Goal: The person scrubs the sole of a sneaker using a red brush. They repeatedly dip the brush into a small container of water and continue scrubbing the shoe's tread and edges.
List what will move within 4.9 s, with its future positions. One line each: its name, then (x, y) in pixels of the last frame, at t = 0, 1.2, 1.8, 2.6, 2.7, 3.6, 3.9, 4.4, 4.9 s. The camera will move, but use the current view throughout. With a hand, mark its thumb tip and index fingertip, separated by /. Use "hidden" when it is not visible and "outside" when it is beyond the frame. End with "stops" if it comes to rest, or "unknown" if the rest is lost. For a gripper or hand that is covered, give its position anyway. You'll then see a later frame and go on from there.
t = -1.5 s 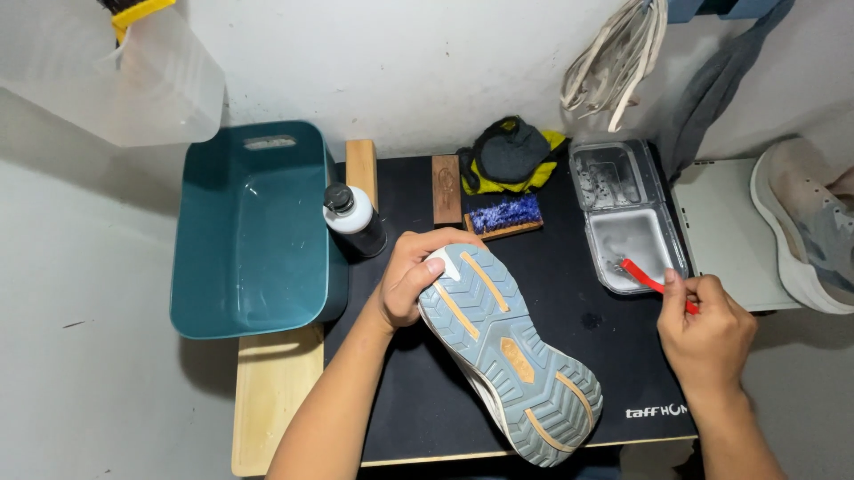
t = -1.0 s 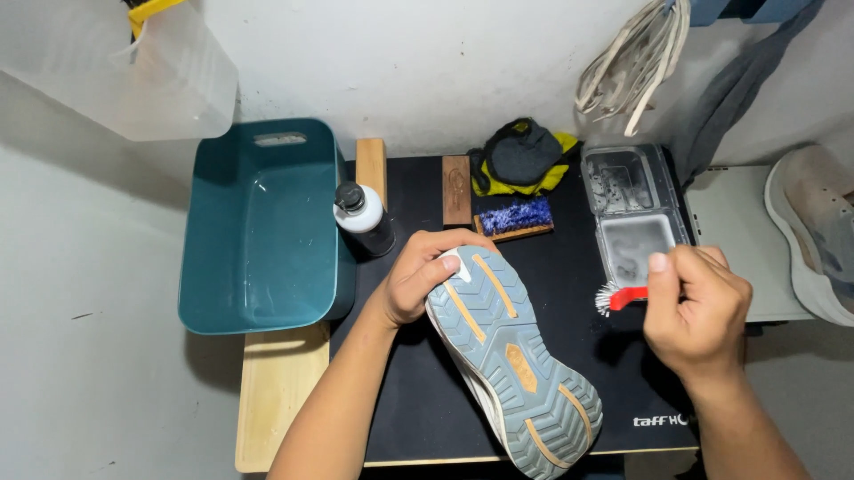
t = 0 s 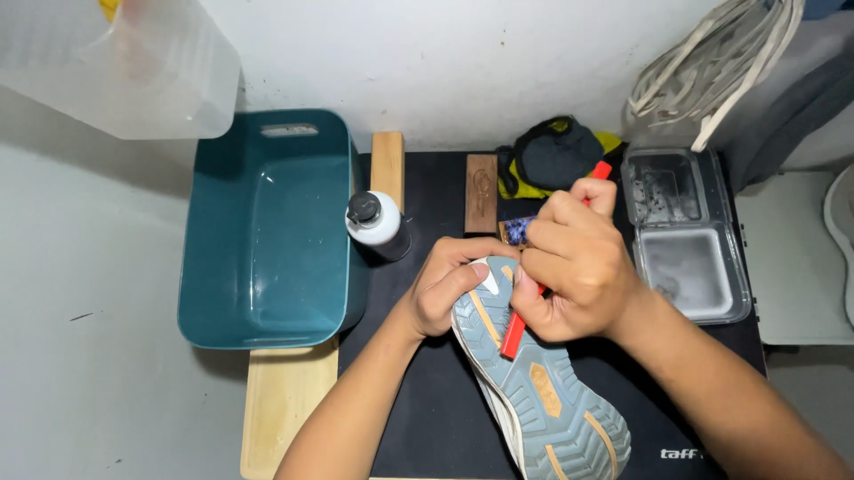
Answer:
sneaker with blue-gray and orange sole: (539, 379) (551, 368) (552, 368) (559, 369) (559, 372) (565, 378) stops
red-handled brush: (556, 260) (586, 215) (587, 220) (591, 223) (584, 245) (575, 269) (577, 261) (570, 279) (599, 238)
left hand: (488, 268)/(530, 262) (492, 265)/(532, 260) (496, 263)/(535, 261) (501, 265)/(541, 263) (500, 267)/(540, 265) (507, 274)/(546, 272) (510, 275)/(551, 270) (505, 280)/(540, 277) (508, 279)/(547, 277)
right hand: (521, 263)/(548, 283) (551, 213)/(578, 238) (553, 217)/(580, 242) (557, 222)/(581, 243) (542, 250)/(567, 271) (542, 268)/(563, 288) (544, 263)/(568, 279) (536, 285)/(561, 302) (561, 234)/(588, 262)

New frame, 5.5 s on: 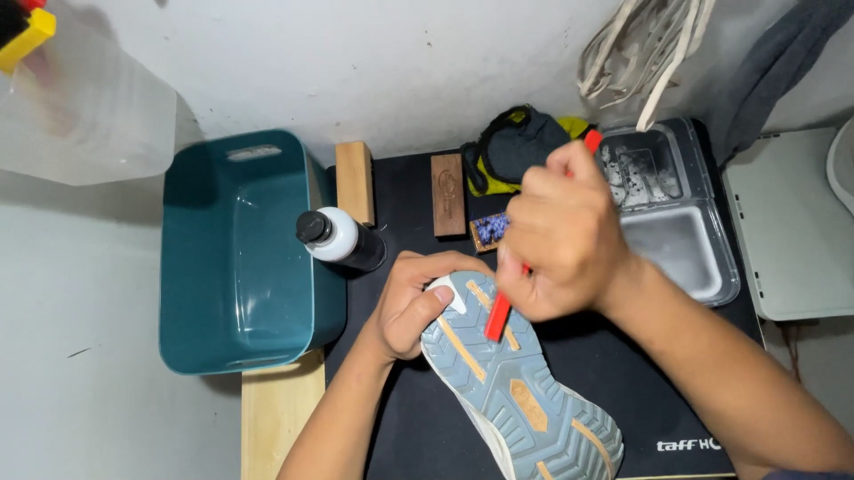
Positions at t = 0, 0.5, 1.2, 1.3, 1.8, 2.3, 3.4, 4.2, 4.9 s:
red-handled brush: (543, 236) (540, 227) (532, 269) (540, 240) (529, 273) (545, 249) (554, 229) (548, 237) (544, 264)
right hand: (500, 239)/(536, 260) (502, 230)/(534, 247) (493, 276)/(529, 291) (510, 236)/(540, 261) (491, 283)/(526, 294) (511, 248)/(547, 273) (523, 227)/(555, 251) (513, 235)/(547, 258) (505, 265)/(542, 288)

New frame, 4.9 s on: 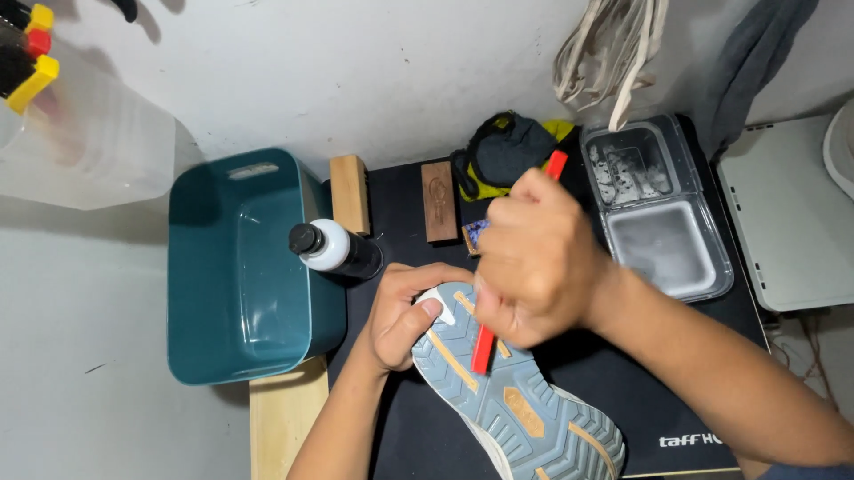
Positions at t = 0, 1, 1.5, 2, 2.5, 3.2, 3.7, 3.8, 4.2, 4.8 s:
sneaker with blue-gray and orange sole: (515, 397) (517, 402) (516, 406) (513, 405) (495, 411) (486, 397) (491, 396) (491, 401) (499, 421) (511, 416)
red-handled brush: (519, 263) (524, 266) (515, 291) (543, 231) (533, 253) (527, 242) (535, 228) (535, 229) (518, 237) (521, 245)
left hand: (440, 302)/(483, 292) (441, 308)/(481, 297) (442, 308)/(482, 297) (434, 315)/(479, 300) (430, 344)/(480, 315) (416, 317)/(476, 309) (417, 311)/(479, 301) (417, 315)/(478, 304) (442, 333)/(506, 338) (445, 317)/(469, 345)
right hand: (482, 266)/(519, 286) (488, 271)/(521, 288) (472, 301)/(511, 310) (505, 227)/(541, 257) (488, 251)/(540, 278) (486, 235)/(533, 263) (499, 217)/(543, 247) (497, 218)/(541, 249) (481, 231)/(526, 258) (491, 248)/(531, 265)

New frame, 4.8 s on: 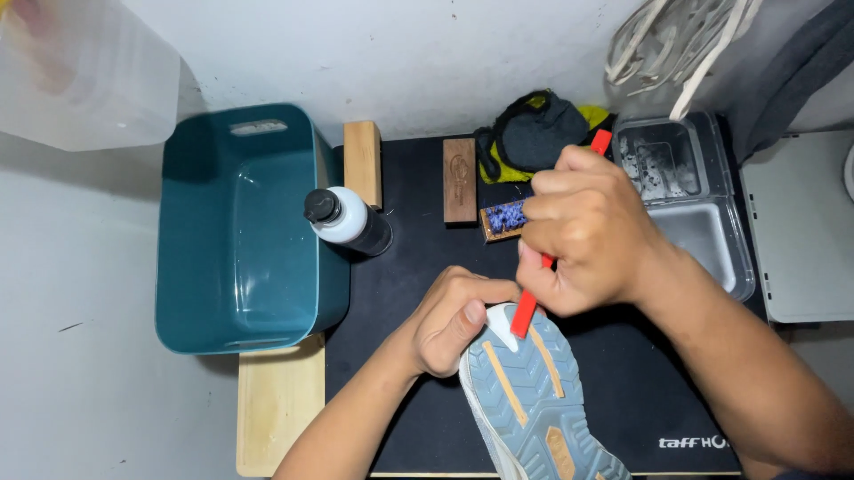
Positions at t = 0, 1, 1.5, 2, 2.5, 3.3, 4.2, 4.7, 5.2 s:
sneaker with blue-gray and orange sole: (542, 416) (539, 419) (538, 420) (536, 420) (540, 422) (517, 426) (528, 414) (521, 418) (519, 434)
red-handled brush: (560, 235) (553, 257) (545, 282) (557, 261) (560, 239) (595, 285) (618, 260) (566, 262) (591, 346)
left hand: (483, 307)/(492, 335) (475, 312)/(500, 335) (475, 310)/(501, 330) (471, 318)/(516, 330) (474, 329)/(511, 339) (451, 363)/(532, 344) (500, 292)/(528, 306) (492, 298)/(519, 311) (488, 304)/(529, 313)
right hand: (527, 235)/(569, 257) (513, 260)/(556, 281) (507, 289)/(552, 303) (516, 258)/(563, 284) (522, 239)/(564, 262) (547, 274)/(615, 294) (564, 259)/(624, 286) (520, 265)/(574, 287) (547, 323)/(587, 361)

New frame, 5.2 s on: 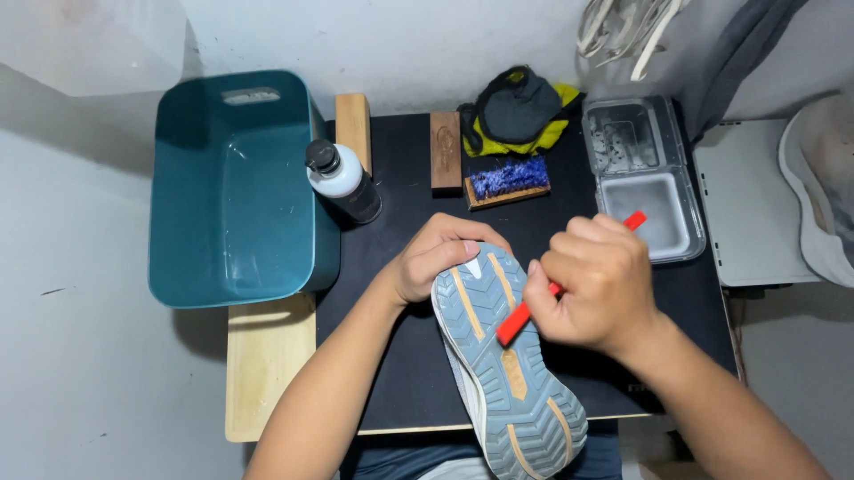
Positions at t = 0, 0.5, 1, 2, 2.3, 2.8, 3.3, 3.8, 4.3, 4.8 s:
sneaker with blue-gray and orange sole: (508, 363) (515, 367) (521, 366) (526, 361) (527, 358) (533, 353) (530, 352) (533, 357) (541, 363) (550, 372)
red-handled brush: (571, 277) (584, 258) (572, 267) (581, 264) (581, 264) (605, 229) (577, 261) (580, 275) (595, 248) (571, 304)
left hand: (479, 248)/(515, 257) (486, 246)/(521, 259) (487, 245)/(522, 258) (494, 245)/(526, 256) (496, 242)/(528, 254) (500, 242)/(531, 254) (499, 245)/(529, 258) (502, 250)/(532, 265) (503, 232)/(532, 254) (503, 274)/(535, 249)
right hand: (532, 258)/(567, 294) (546, 246)/(578, 278) (532, 258)/(563, 286) (540, 255)/(571, 287) (539, 254)/(571, 285) (567, 218)/(599, 254) (536, 254)/(569, 285) (543, 265)/(576, 299) (570, 229)/(595, 269) (534, 290)/(567, 317)

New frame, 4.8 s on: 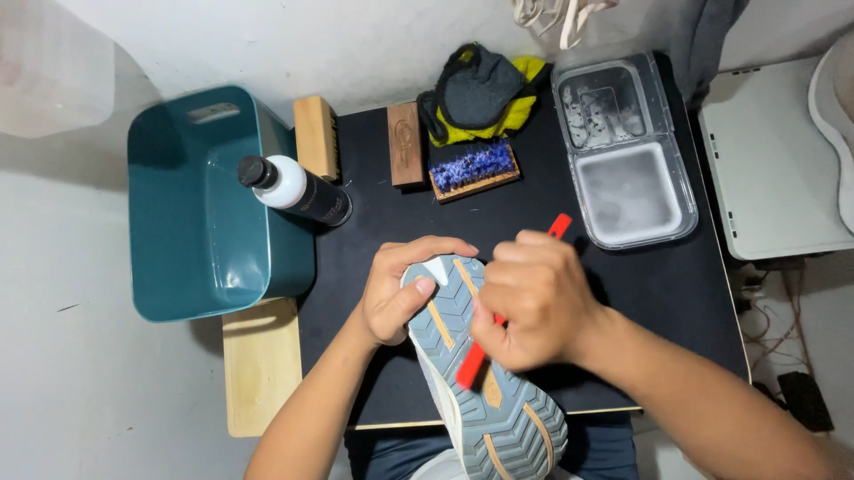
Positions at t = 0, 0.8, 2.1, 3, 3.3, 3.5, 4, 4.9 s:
red-handled brush: (514, 301) (541, 249) (502, 300) (513, 286) (512, 288) (527, 262) (543, 240) (544, 238)
right hand: (472, 290)/(513, 315) (495, 240)/(535, 275) (462, 297)/(505, 320) (473, 281)/(515, 308) (474, 285)/(513, 308) (485, 257)/(523, 287) (504, 229)/(543, 262) (506, 228)/(546, 258)

